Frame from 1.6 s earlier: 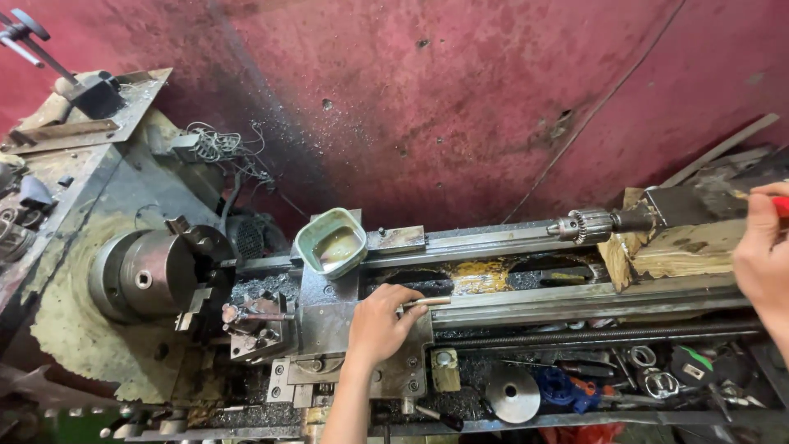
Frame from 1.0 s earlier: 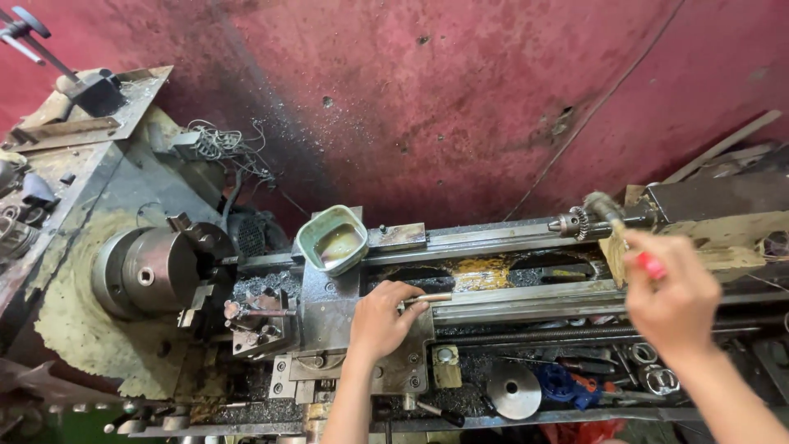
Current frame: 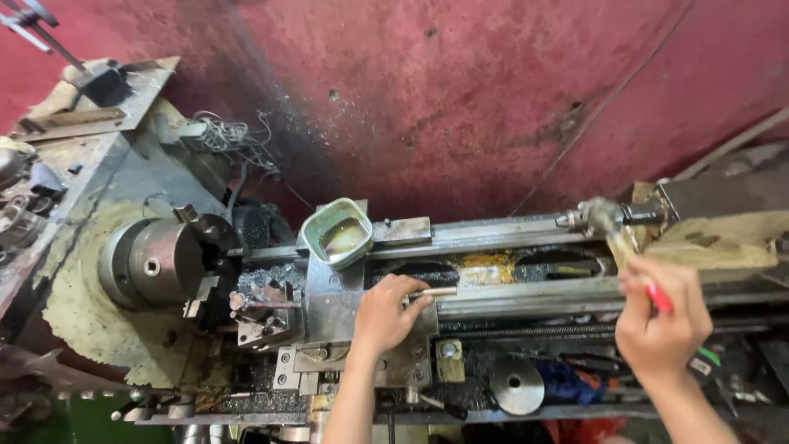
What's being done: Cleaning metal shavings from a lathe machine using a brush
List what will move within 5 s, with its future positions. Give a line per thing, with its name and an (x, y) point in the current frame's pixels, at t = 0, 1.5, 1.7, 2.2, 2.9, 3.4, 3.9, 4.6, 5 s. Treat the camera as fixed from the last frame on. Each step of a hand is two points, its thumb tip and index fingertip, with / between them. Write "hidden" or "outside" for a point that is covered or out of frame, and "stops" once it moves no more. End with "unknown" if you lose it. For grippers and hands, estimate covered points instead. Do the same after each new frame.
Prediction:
red-handled brush: (630, 259) (632, 269) (605, 299) (653, 255) (641, 263) (623, 286) (645, 198) (589, 172) (588, 168)
right hand: (639, 275)/(629, 274) (644, 283)/(648, 272) (614, 309)/(616, 300) (659, 273)/(661, 262) (654, 272)/(654, 260) (643, 285)/(641, 280) (668, 188)/(663, 189) (585, 146)/(606, 156) (585, 139)/(606, 150)

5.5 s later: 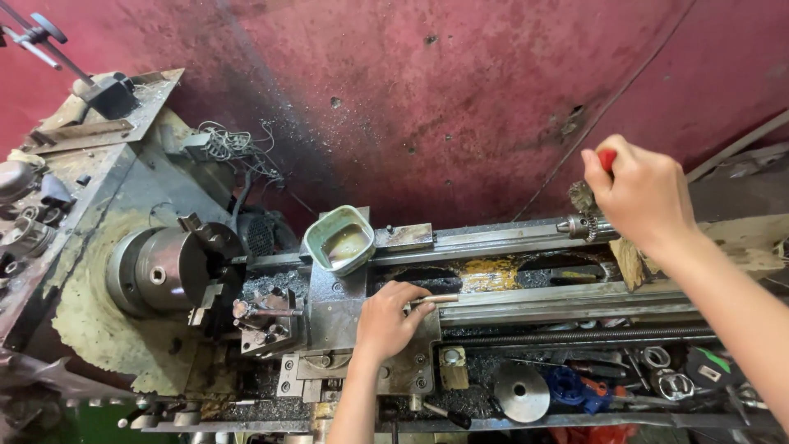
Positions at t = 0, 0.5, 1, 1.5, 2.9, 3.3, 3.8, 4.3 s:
red-handled brush: (592, 180) (614, 245) (580, 277) (592, 255) (592, 257) (600, 272) (606, 278) (606, 253)
right hand: (588, 157)/(607, 169) (619, 236)/(623, 242) (576, 278)/(585, 280) (592, 267)/(598, 257) (592, 279)/(595, 264) (599, 287)/(603, 273) (611, 284)/(612, 281) (609, 270)/(609, 257)

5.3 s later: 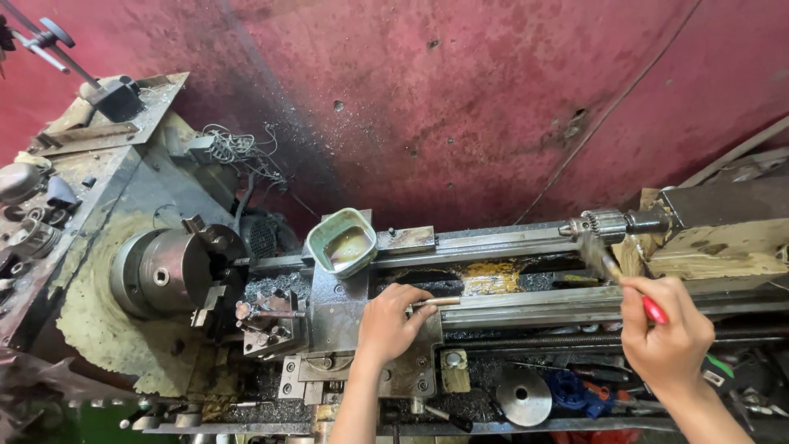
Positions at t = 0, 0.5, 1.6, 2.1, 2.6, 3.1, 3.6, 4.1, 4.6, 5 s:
red-handled brush: (621, 279) (656, 243) (690, 264) (678, 273) (689, 233) (667, 270) (676, 223) (653, 307) (524, 320) (533, 312)
right hand: (627, 288)/(626, 283) (666, 257)/(665, 249) (712, 260)/(707, 260) (700, 266)/(694, 269) (714, 232)/(709, 232) (681, 261)/(682, 263) (699, 217)/(692, 221) (673, 299)/(668, 297) (523, 328)/(524, 321) (545, 314)/(541, 309)

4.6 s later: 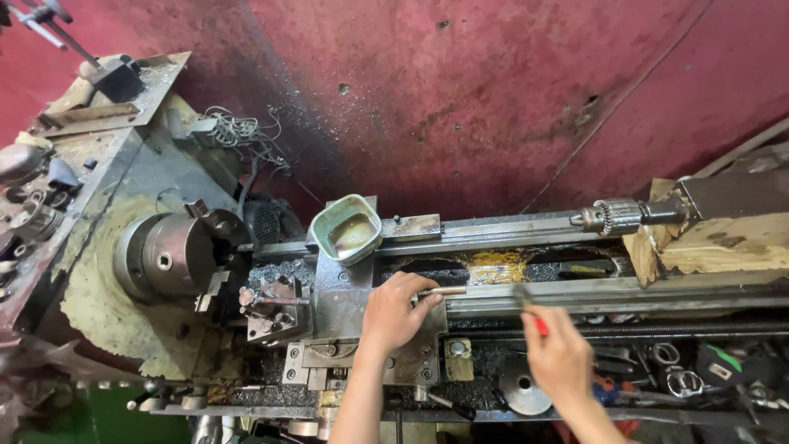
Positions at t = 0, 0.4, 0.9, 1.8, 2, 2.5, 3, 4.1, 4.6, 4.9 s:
red-handled brush: (530, 311) (539, 303) (713, 317) (633, 339) (746, 335) (598, 330) (673, 317) (502, 324) (462, 258) (437, 256)
right hand: (529, 319)/(530, 312) (552, 305)/(548, 300) (729, 316)/(729, 313) (649, 348)/(647, 337) (757, 347)/(755, 335) (609, 340)/(604, 329) (686, 313)/(689, 310) (504, 333)/(503, 322) (473, 266)/(466, 256) (447, 261)/(441, 255)

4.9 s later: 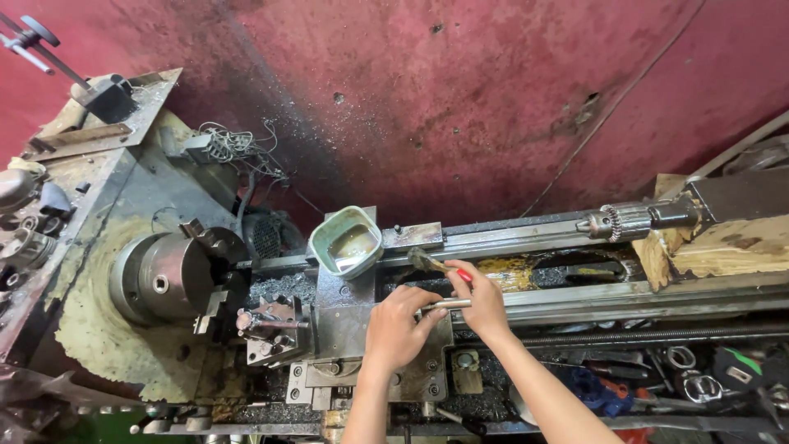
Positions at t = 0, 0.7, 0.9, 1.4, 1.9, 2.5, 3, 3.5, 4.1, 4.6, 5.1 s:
red-handled brush: (441, 268) (613, 259) (565, 261) (492, 272) (505, 266) (526, 261) (476, 277) (558, 265) (546, 264) (587, 256) (595, 265)
right hand: (452, 273)/(445, 267) (613, 272)/(616, 259) (568, 277)/(567, 264) (499, 281)/(496, 270) (508, 277)/(506, 265) (536, 268)/(532, 260) (483, 292)/(477, 274) (566, 276)/(563, 266) (550, 275)/(546, 262) (597, 263)/(596, 256) (592, 275)/(594, 267)

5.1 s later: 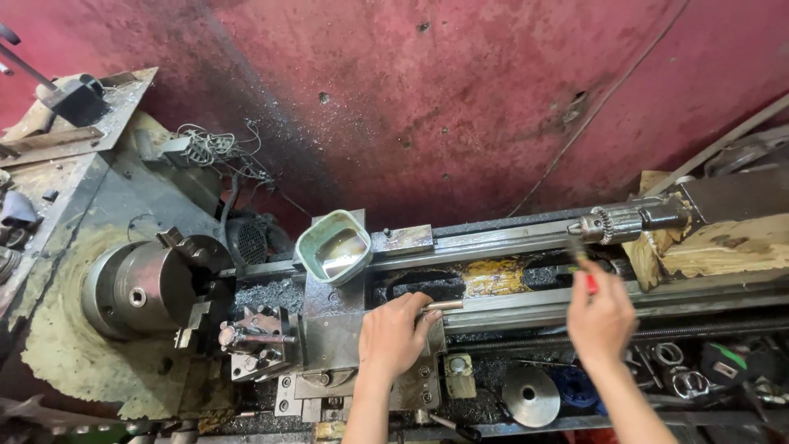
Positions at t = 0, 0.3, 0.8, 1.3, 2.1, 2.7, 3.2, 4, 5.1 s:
red-handled brush: (583, 265) (489, 276) (463, 244) (612, 246) (489, 251) (598, 244) (492, 249) (601, 246) (475, 267)
right hand: (581, 276)/(583, 267) (495, 287)/(492, 272) (474, 242)/(469, 241) (602, 243)/(605, 249) (496, 258)/(490, 248) (590, 240)/(601, 256) (494, 254)/(493, 246) (592, 240)/(594, 260) (483, 271)/(478, 264)

